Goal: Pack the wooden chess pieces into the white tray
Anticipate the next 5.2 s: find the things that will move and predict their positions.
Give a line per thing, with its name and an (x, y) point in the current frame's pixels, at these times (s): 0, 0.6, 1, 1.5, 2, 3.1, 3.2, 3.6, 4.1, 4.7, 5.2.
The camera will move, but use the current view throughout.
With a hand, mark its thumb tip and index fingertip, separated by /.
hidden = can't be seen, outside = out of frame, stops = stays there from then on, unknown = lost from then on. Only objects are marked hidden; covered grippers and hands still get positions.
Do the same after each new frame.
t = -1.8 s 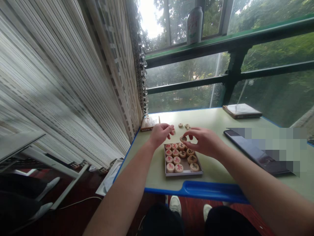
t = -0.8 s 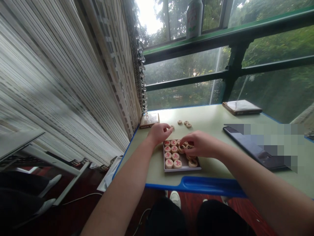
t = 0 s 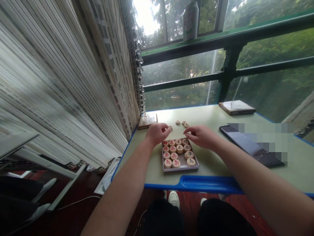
round wooden chess piece: (186, 125) (186, 125) (186, 125) (186, 125) (186, 125) (188, 127) (188, 128) (186, 125) (187, 122) (189, 125) (181, 153)
left hand: (170, 129)/(168, 132) (171, 129)/(167, 133) (170, 129)/(167, 133) (170, 129)/(167, 134) (169, 130)/(166, 135) (171, 126)/(171, 124) (172, 126)/(172, 126) (172, 125)/(173, 127) (167, 125)/(169, 125) (164, 129)/(162, 132) (169, 131)/(165, 135)
right hand: (186, 135)/(183, 136) (181, 151)/(177, 149) (180, 140)/(178, 140) (180, 141)/(177, 139) (180, 149)/(178, 149) (189, 129)/(185, 127) (189, 130)/(185, 128) (186, 128)/(181, 123) (189, 121)/(185, 118) (193, 126)/(189, 120) (182, 156)/(179, 153)

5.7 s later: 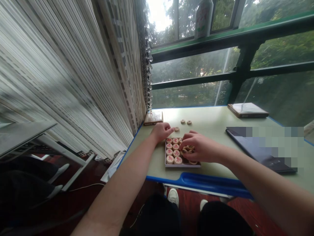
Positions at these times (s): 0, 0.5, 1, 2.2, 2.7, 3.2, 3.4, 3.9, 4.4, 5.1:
left hand: (175, 128)/(169, 132) (178, 131)/(171, 134) (178, 128)/(171, 133) (177, 125)/(170, 134) (177, 126)/(170, 134) (174, 125)/(172, 130) (174, 128)/(175, 126) (176, 128)/(175, 129) stops
right hand: (184, 155)/(180, 152) (183, 155)/(179, 154) (184, 156)/(183, 158) (184, 157)/(185, 158) (185, 155)/(185, 157) (187, 140)/(188, 141) (193, 130)/(194, 131) (194, 133)/(192, 134) (195, 132)/(192, 131) (188, 133)/(186, 129)

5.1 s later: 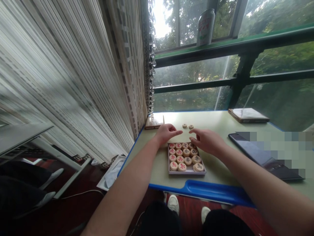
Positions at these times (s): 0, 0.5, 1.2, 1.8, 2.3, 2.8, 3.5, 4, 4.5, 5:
round wooden chess piece: (175, 132) (184, 132) (187, 129) (186, 131) (197, 138) (192, 140) (194, 142) (196, 146) (189, 159) (189, 160)
left hand: (184, 133)/(176, 133) (188, 133)/(184, 134) (187, 132)/(187, 131) (190, 137)/(186, 130) (174, 129)/(170, 134) (182, 134)/(177, 138) (185, 137)/(184, 141) (186, 137)/(184, 142) (185, 140)/(184, 142) (186, 141)/(183, 142)
right hand: (192, 138)/(190, 133) (188, 136)/(185, 134) (190, 134)/(187, 129) (187, 132)/(186, 130) (196, 138)/(197, 140) (192, 141)/(190, 140) (194, 144)/(193, 144) (196, 150)/(195, 146) (192, 162)/(187, 158) (193, 159)/(187, 158)

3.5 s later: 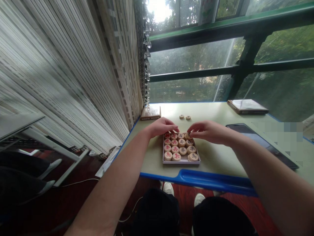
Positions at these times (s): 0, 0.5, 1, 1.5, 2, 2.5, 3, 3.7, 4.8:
round wooden chess piece: (189, 132) (190, 136) (182, 149) (182, 150) (184, 145) stops
left hand: (180, 128)/(179, 132) (180, 128)/(179, 133) (180, 131)/(178, 133) (180, 131)/(178, 133) (165, 133)/(164, 134) (169, 130)/(165, 134) (170, 128)/(166, 132) (169, 125)/(167, 130) (168, 125)/(168, 129)
right hand: (189, 135)/(187, 135) (190, 140)/(190, 137) (186, 153)/(181, 149) (187, 150)/(181, 149) (199, 133)/(193, 131) (193, 137)/(187, 135) (193, 135)/(189, 133) (195, 129)/(190, 124) (192, 125)/(188, 123)

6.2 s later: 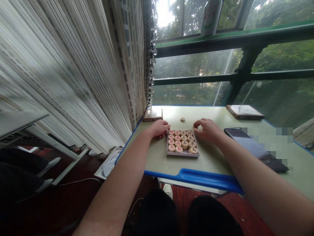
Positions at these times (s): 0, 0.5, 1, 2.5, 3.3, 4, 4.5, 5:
round wooden chess piece: (196, 127) (186, 145) (186, 149) stops
left hand: (171, 127)/(170, 131) (172, 127)/(170, 131) (172, 128)/(170, 131) (173, 128)/(171, 131) (173, 128)/(171, 131) (173, 122)/(168, 128) (170, 119)/(168, 129) (171, 118)/(170, 125)
right hand: (195, 128)/(194, 127) (187, 150)/(184, 146) (187, 153)/(184, 149) (190, 150)/(187, 153) (187, 152)/(187, 156) (196, 125)/(192, 127) (192, 118)/(190, 121) (185, 123)/(184, 122)

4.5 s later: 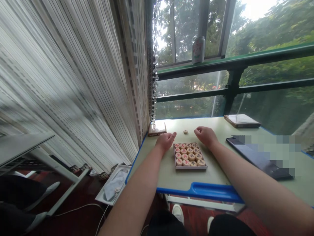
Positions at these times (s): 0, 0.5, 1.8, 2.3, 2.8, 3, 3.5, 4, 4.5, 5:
round wooden chess piece: (185, 132) (188, 133) (197, 152) (194, 160) stops
right hand: (195, 130)/(193, 133) (189, 134)/(187, 134) (196, 153)/(193, 149) (194, 165)/(192, 161) (195, 164)/(193, 164) (196, 160)/(194, 160) (193, 151)/(192, 152) (194, 153)/(190, 156) (196, 150)/(190, 151) (195, 153)/(192, 155)

